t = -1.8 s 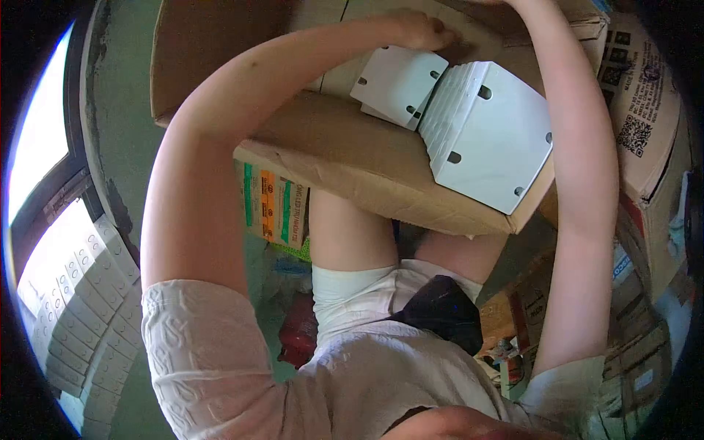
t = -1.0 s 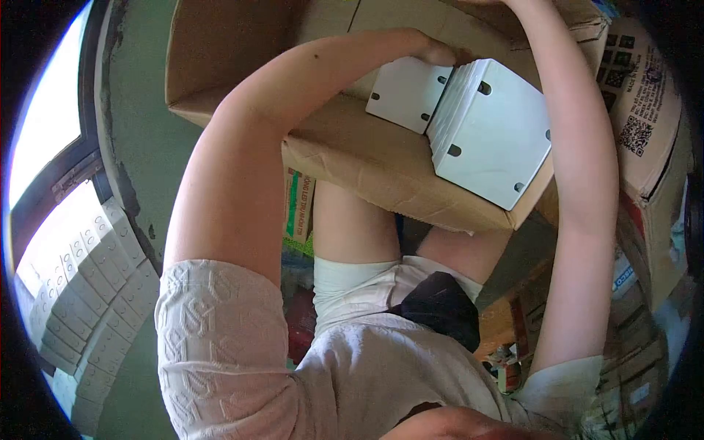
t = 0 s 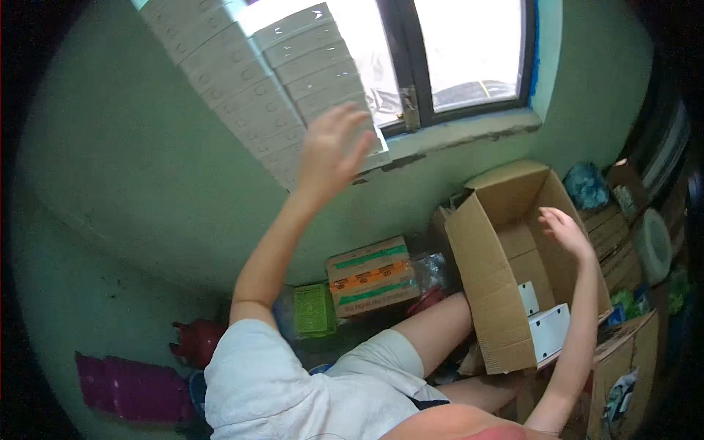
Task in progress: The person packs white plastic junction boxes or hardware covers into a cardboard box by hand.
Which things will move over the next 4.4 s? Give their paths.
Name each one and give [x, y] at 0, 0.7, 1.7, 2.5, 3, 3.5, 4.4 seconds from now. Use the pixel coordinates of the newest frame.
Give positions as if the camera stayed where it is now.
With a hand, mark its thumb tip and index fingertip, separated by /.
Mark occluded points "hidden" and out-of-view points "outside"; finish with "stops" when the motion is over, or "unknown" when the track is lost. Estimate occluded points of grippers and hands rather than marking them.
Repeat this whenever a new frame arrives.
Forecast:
tall stack of white junction boxes: hidden [161, 28] [179, 19] [484, 200] [590, 348] [565, 346] [550, 349]
left hand: [374, 141]/[367, 120] [143, 59]/[137, 42] [151, 32]/[140, 20] unknown
right hand: [546, 212]/[540, 211] outside outside unknown

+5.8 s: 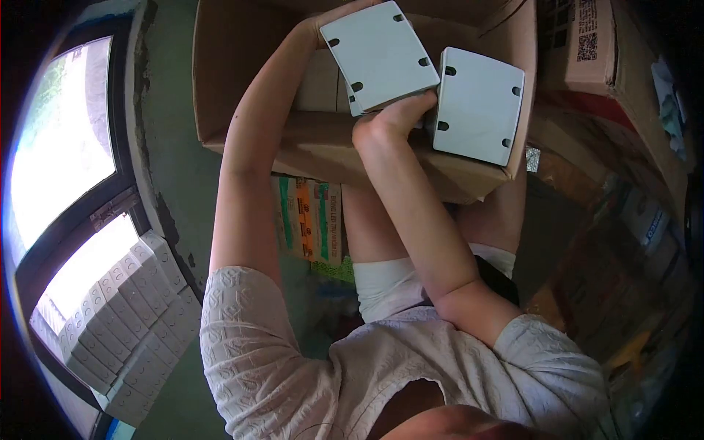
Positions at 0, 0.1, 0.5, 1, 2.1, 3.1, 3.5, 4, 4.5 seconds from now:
tall stack of white junction boxes: [380, 58] [379, 61] [371, 78] [323, 116] [366, 85] [374, 88] [380, 97] [370, 97] [370, 97]
pair of white junction boxes: hidden hidden hidden hidden hidden [310, 90] [310, 90] [310, 90] [329, 82]
left hand: [390, 12]/[401, 22] [388, 16]/[400, 24] [398, 26]/[409, 30] [349, 12]/[353, 31] [348, 85]/[345, 68] [356, 107]/[365, 95] [362, 103]/[361, 107] [334, 48]/[319, 57] [345, 64]/[355, 85]
right hand: [437, 84]/[411, 64] [428, 79]/[405, 57] [391, 99]/[354, 119] [358, 130]/[363, 55] [369, 62]/[380, 46] [375, 53]/[398, 45] [387, 66]/[408, 52] [354, 40]/[385, 36] [327, 62]/[348, 62]

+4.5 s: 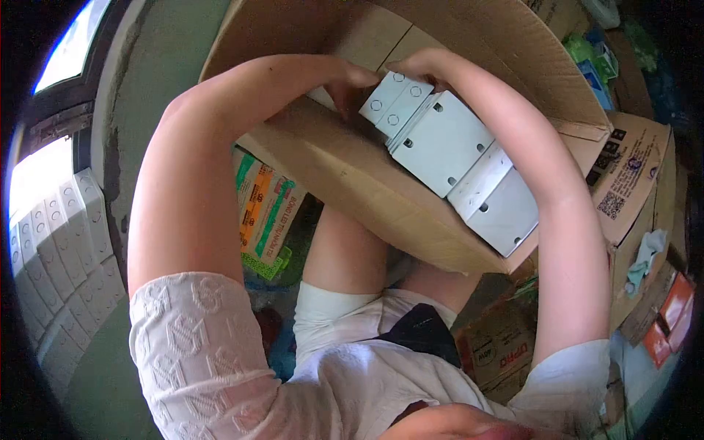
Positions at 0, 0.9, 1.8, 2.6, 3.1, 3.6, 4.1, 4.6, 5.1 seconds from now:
pair of white junction boxes: [394, 103] [485, 87] [456, 166] stops
left hand: [396, 82]/[384, 104] [449, 29]/[434, 30] [479, 144]/[515, 107] unknown
right hand: [381, 69]/[395, 79] [439, 101]/[503, 81] [562, 115]/[543, 91] [489, 125]/[500, 99] unknown

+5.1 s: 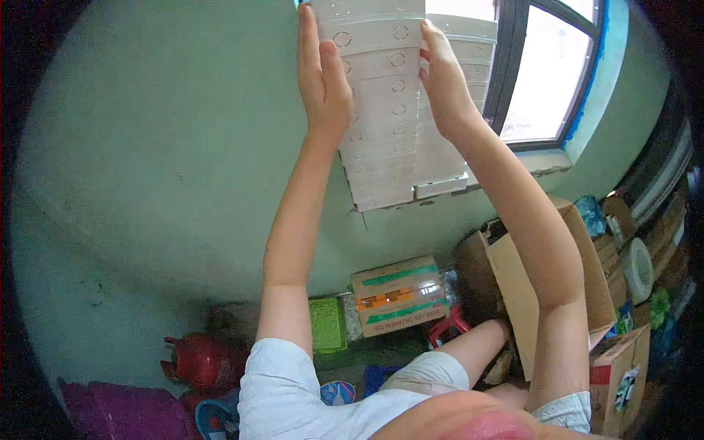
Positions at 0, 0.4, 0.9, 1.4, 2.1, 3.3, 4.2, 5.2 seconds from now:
stack of three white junction boxes: [374, 33] [366, 34] [380, 35] [514, 120] [645, 373] [606, 353] [593, 271] [532, 286]
left hand: [340, 48]/[318, 7] [326, 49]/[308, 6] [338, 77]/[304, 10] [491, 257]/[450, 141] [586, 423]/[609, 429] [618, 339]/[601, 338] [605, 262]/[594, 262] [539, 278]/[534, 281]
right hand: [428, 28]/[416, 19] [435, 21]/[425, 13] [466, 41]/[451, 13] [644, 208]/[595, 143] unknown

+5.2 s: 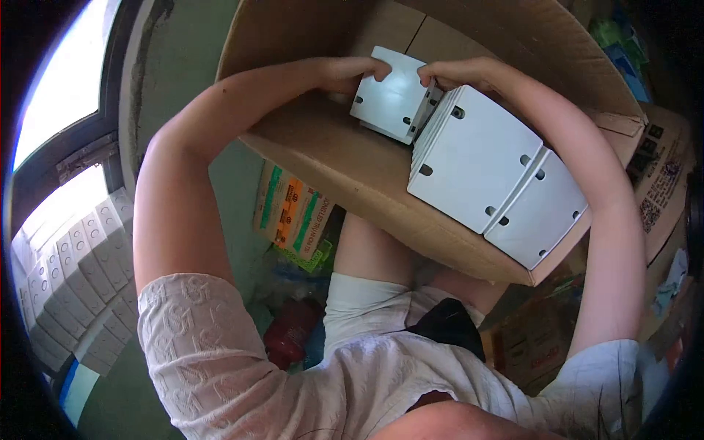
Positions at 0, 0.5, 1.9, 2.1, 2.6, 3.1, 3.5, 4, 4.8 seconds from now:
stack of three white junction boxes: [394, 95] [406, 108] hidden hidden hidden hidden hidden hidden [353, 182]
small stack of white junction boxes: hidden hidden hidden hidden hidden hidden hidden [49, 294] [309, 66]
left hand: [386, 82]/[391, 85] [391, 102]/[384, 103] [119, 411]/[107, 408] unknown
right hand: [418, 81]/[433, 89] [410, 74]/[410, 92] [103, 392]/[88, 353] unknown

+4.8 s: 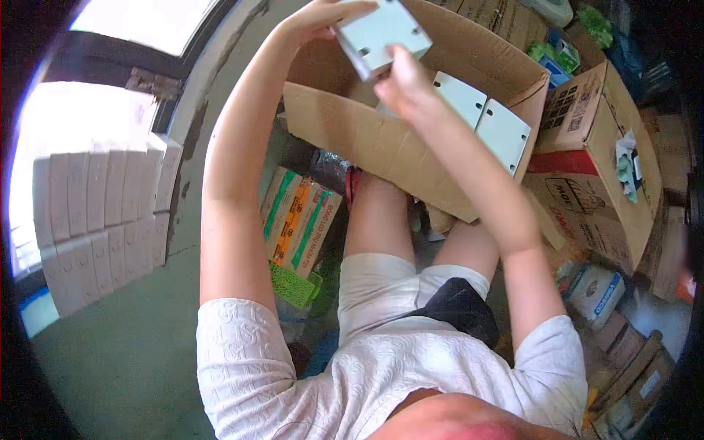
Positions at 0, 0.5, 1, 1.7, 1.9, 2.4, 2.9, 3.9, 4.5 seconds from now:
small stack of white junction boxes: [382, 36] [405, 81] [399, 102] [397, 103] [397, 97] [397, 97] [397, 97] hidden hidden
single white junction box: [44, 201] [44, 201] [44, 201] [44, 201] [44, 201] [48, 224] hidden [405, 91] [402, 91]
left hand: [372, 4]/[365, 5] [413, 73]/[414, 68] [407, 91]/[418, 89] [397, 58]/[394, 86] [394, 42]/[389, 56] unknown
right hand: [381, 47]/[374, 43] [387, 79]/[380, 78] [383, 75]/[361, 72] [467, 95]/[477, 85] [486, 88]/[488, 98] stops

